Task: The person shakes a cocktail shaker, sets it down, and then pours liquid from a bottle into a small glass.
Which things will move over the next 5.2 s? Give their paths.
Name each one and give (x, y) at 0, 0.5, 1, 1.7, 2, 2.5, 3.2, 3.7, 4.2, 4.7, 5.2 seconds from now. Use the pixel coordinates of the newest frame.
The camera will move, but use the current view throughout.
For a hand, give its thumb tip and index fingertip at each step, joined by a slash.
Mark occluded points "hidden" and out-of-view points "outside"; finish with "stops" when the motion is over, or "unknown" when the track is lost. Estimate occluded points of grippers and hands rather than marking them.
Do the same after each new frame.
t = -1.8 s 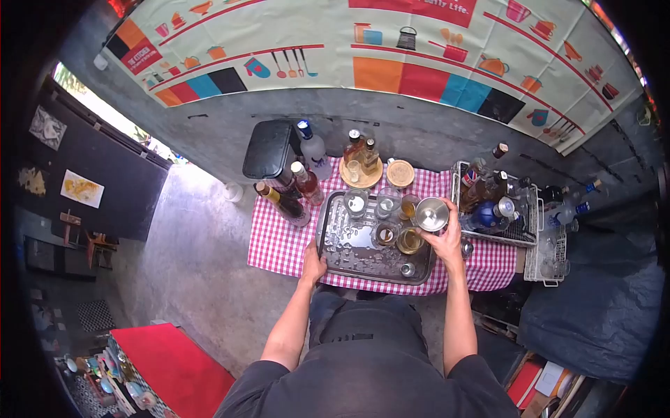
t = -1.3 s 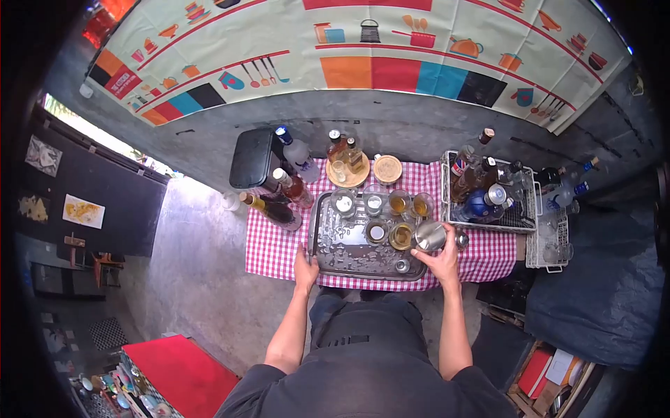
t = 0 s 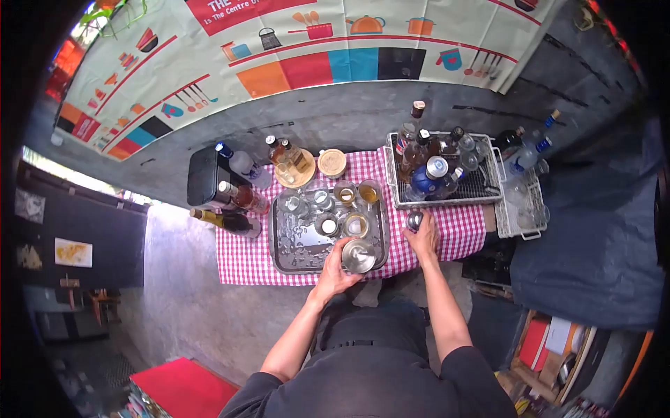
steel cocktail shaker cup: (358, 256) (376, 253) (402, 248) (409, 246) (413, 246) (418, 241) (418, 238) (414, 229) (414, 224) stops
steel cocktail shaker lid: (416, 220) (425, 222) (422, 242) (425, 243) (430, 243) (435, 236) (431, 231) (419, 224) (419, 217) stops
left hand: (361, 272)/(351, 239) (386, 267)/(366, 239) (410, 263)/(401, 232) (422, 271)/(412, 236) (425, 266)/(414, 231) (431, 259)/(420, 222) (429, 252)/(417, 221) (422, 236)/(409, 212) (417, 231)/(409, 209) stops
right hand: (404, 230)/(424, 210) (414, 228)/(424, 213) (415, 258)/(421, 224) (422, 256)/(422, 225) (424, 254)/(426, 224) (426, 246)/(435, 215) (422, 245)/(429, 217) (418, 238)/(422, 210) (416, 232)/(424, 204) (412, 233)/(419, 207) (412, 233)/(418, 205)

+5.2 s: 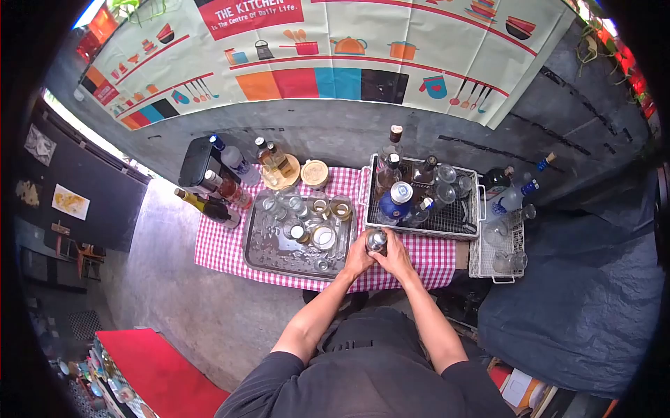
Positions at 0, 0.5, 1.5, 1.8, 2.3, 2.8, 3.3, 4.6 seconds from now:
footed glass mug with handle: (509, 261) (509, 261) (509, 261) (509, 261) (508, 261) (525, 266) (519, 259) (481, 248)
left hand: (380, 251)/(374, 230) (378, 253)/(372, 229) (382, 283)/(375, 273) (438, 281)/(434, 268) (505, 268)/(510, 252) (523, 251)/(513, 255) (524, 250)/(523, 249) (482, 247)/(483, 239)
right hand: (372, 254)/(384, 227) (372, 255)/(389, 227) (418, 299)/(451, 293) (490, 287)/(505, 284) (512, 263)/(523, 250) (527, 279)/(542, 270) (518, 284)/(529, 280) (501, 236)/(513, 228)

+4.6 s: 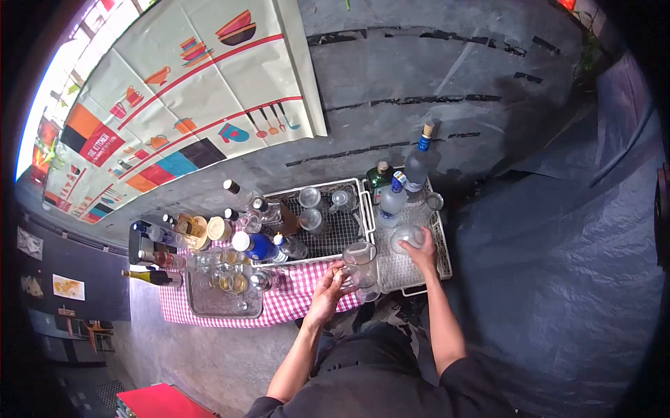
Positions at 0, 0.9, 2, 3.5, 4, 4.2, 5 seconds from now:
footed glass mug with handle: (360, 268) (300, 296) (188, 325) (190, 282) (193, 283) stops
clear stemmed glass: (407, 239) (363, 286) (244, 337) (209, 295) (210, 289) stops
left hand: (338, 273)/(346, 262) (267, 304)/(278, 301) (172, 337)/(177, 326) (178, 284)/(179, 287) stops
right hand: (399, 243)/(420, 226) (389, 279)/(349, 278) (256, 330)/(234, 330) (221, 291)/(204, 293) (221, 285)/(205, 287) stops

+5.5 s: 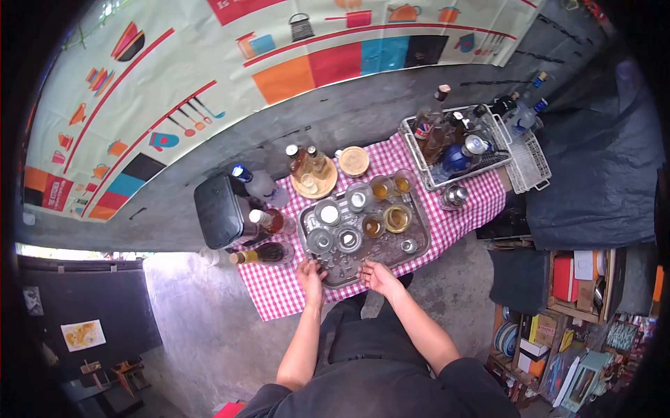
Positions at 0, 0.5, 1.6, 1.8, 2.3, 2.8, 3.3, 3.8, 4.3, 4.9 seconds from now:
tapered glass mug with handle: hidden (484, 120) (484, 120) (484, 120) (483, 117) (489, 123) (520, 135) (535, 154) (531, 187) (526, 218)
left hand: (310, 260)/(307, 259) (372, 265)/(372, 276) (508, 202)/(505, 193) (507, 190)/(507, 172) (503, 182)/(499, 161) (503, 176)/(496, 163) (513, 152)/(505, 151) (536, 158)/(533, 158) (532, 199)/(530, 194) (523, 230)/(520, 225)
right hand: (366, 258)/(362, 263) (407, 276)/(402, 271) (513, 206)/(512, 203) (517, 172)/(517, 166) (484, 131)/(483, 109) (492, 128)/(493, 113) (526, 146)/(533, 134) (531, 169)/(541, 151) (520, 198)/(529, 174) (511, 226)/(526, 203)

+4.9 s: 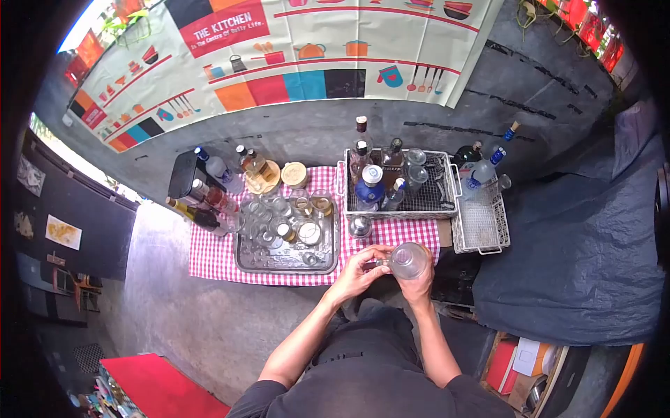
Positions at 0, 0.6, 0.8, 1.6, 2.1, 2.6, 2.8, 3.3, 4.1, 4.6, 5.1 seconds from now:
tapered glass mug with handle: (408, 261) (444, 221) (448, 217) (439, 175) stops
clear glass mug with handle: (417, 176) (417, 176) (417, 176) (417, 176) (417, 176) (417, 176) (417, 175) (425, 187) (442, 191) (462, 198) (388, 255)
left hand: (388, 268)/(388, 262) (429, 219)/(431, 223) (433, 209)/(435, 218) (440, 201)/(430, 196) (437, 195)/(427, 189) (431, 182)/(416, 170) (427, 181)/(412, 166) (432, 192)/(419, 171) (449, 226)/(441, 203) (452, 226)/(437, 202) (358, 262)/(366, 257)
right hand: (391, 266)/(414, 245) (432, 233)/(453, 215) (441, 229)/(459, 213) (440, 179)/(446, 163) (432, 180)/(433, 163) (433, 182)/(439, 158) (437, 183)/(444, 160) (439, 195)/(440, 189) (446, 189)/(437, 190) (456, 212)/(464, 180) (382, 277)/(388, 236)

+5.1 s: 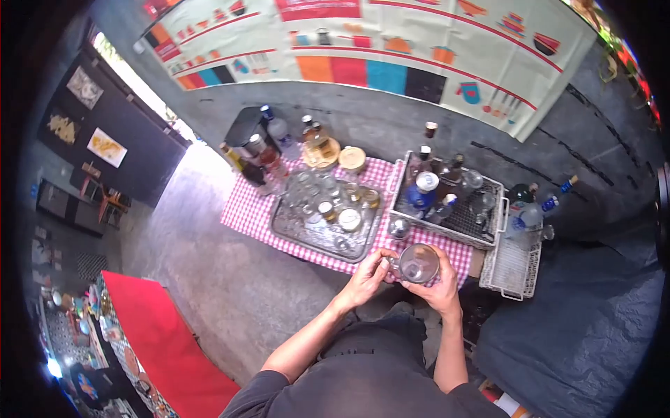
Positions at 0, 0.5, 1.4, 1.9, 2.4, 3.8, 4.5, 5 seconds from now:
steel cocktail shaker cup: (399, 231) (399, 231) (399, 231) (399, 231) (399, 231) (395, 235) (370, 229) (384, 238)
steel cocktail shaker lid: (399, 227) (399, 227) (399, 227) (399, 227) (399, 227) (410, 232) (384, 222) (399, 228)
clear glass mug with handle: (418, 264) (323, 268) (279, 216) stops
left hand: (387, 261)/(396, 259) (301, 264)/(309, 276) (268, 220)/(271, 227) (268, 218)/(267, 224) (263, 216)/(265, 216) (391, 249)/(392, 217) (369, 241)/(367, 209) (383, 250)/(382, 217)
right hand: (404, 283)/(424, 246) (323, 287)/(331, 252) (322, 267)/(336, 259) (317, 275)/(332, 270) (318, 273)/(332, 269) (390, 236)/(416, 222) (364, 222)/(390, 208) (385, 214)/(400, 211)

